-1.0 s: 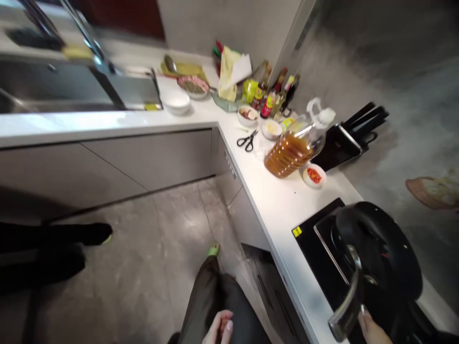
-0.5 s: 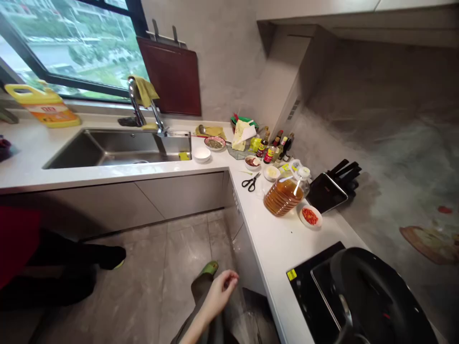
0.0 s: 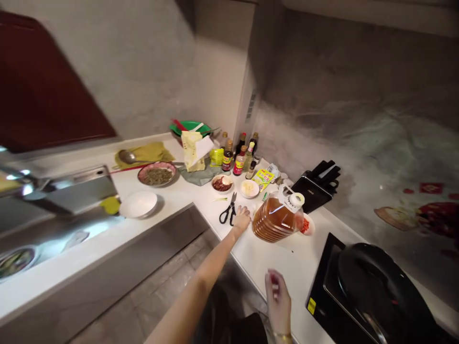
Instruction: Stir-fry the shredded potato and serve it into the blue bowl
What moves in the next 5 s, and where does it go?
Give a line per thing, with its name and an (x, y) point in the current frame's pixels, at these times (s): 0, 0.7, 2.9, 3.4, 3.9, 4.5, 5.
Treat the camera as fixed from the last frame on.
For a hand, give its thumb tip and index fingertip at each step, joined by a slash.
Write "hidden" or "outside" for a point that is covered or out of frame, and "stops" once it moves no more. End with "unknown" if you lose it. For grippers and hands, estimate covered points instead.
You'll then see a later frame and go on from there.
white paper towel: (247, 206) (247, 208) (352, 275) (307, 282) (317, 298) (299, 249) (291, 239)
black spatula with red mark: hidden hidden hidden (347, 337) (335, 333) stops
left hand: (251, 221)/(254, 218) (245, 210)/(243, 216) (391, 312)/(410, 314) (334, 307)/(344, 302) (335, 323)/(352, 325) (335, 282)/(348, 286) (314, 247)/(312, 246)
right hand: (267, 263)/(270, 256) (266, 208)/(269, 206) unknown

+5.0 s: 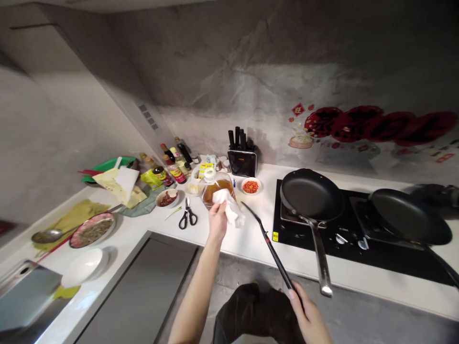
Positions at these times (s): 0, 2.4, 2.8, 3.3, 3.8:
white paper towel: (229, 205) (248, 238) (249, 220) (256, 227) (235, 202)
black spatula with red mark: (269, 243) (266, 254) (265, 248) (266, 253) (265, 255)
left hand: (227, 201)/(232, 201) (239, 222)/(243, 217) (245, 216)/(248, 206) (252, 214)/(252, 206) (234, 198)/(235, 193)
right hand: (291, 293)/(285, 285) (282, 313)/(283, 293) (282, 310)/(283, 288) (285, 317)/(283, 290) (306, 326)/(294, 296)

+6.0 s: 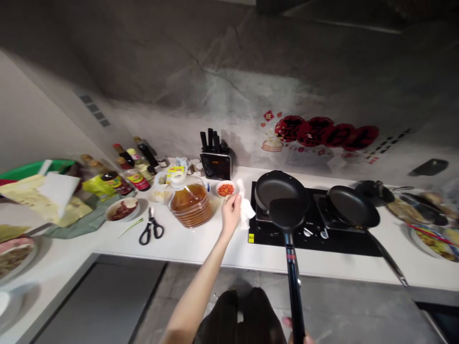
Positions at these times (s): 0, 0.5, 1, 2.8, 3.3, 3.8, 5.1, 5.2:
white paper towel: (245, 210) (275, 191) (275, 178) (283, 185) (274, 173) (280, 178) (283, 194) (284, 197)
black spatula with red mark: hidden (315, 211) (291, 194) (304, 179) (294, 187) (310, 189) (306, 195) (308, 205)
left hand: (243, 196)/(246, 197) (273, 223)/(273, 224) (292, 243)/(299, 255) (288, 242)/(293, 257) stops

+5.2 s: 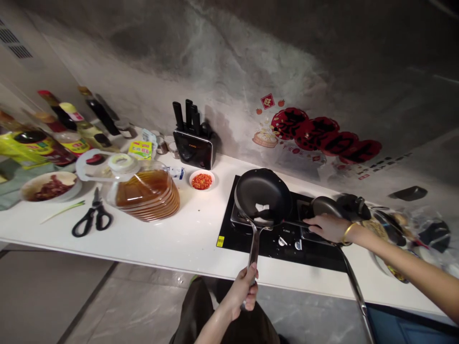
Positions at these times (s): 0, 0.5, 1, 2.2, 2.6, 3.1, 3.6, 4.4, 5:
white paper towel: (263, 212) (255, 206) (249, 191) hidden (260, 176) (259, 217) (256, 186) (241, 196) (172, 248)
black spatula with red mark: (288, 220) (286, 210) (267, 196) hidden (283, 183) (279, 215) (285, 193) (263, 220) (240, 216)
left hand: (254, 261)/(255, 276) (253, 259)/(251, 276) (252, 261)/(250, 277) (252, 259)/(251, 275) (254, 260)/(253, 275) (252, 258)/(250, 274) (251, 257)/(249, 275) (238, 257)/(238, 262) (185, 258)/(179, 250)
right hand: (308, 223)/(301, 220) (309, 214)/(300, 208) (291, 204)/(285, 196) unknown

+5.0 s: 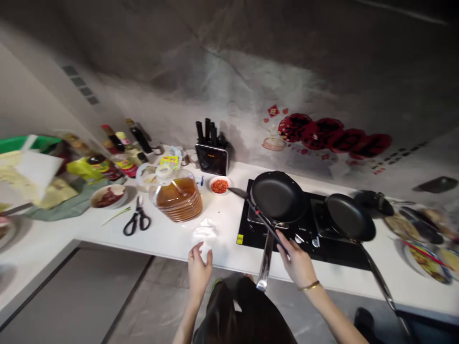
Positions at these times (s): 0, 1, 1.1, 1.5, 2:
white paper towel: (205, 237) (225, 233) stops
black spatula with red mark: (258, 211) (296, 207) (294, 207) (298, 209) (295, 206)
large black frying pan with steel handle: (278, 198) (287, 198) stops
left hand: (214, 249)/(207, 243) (288, 264)/(287, 275) stops
right hand: (282, 246)/(278, 230) (306, 233)/(307, 223) (307, 233)/(306, 223) (317, 234)/(315, 226) (314, 232)/(312, 224)

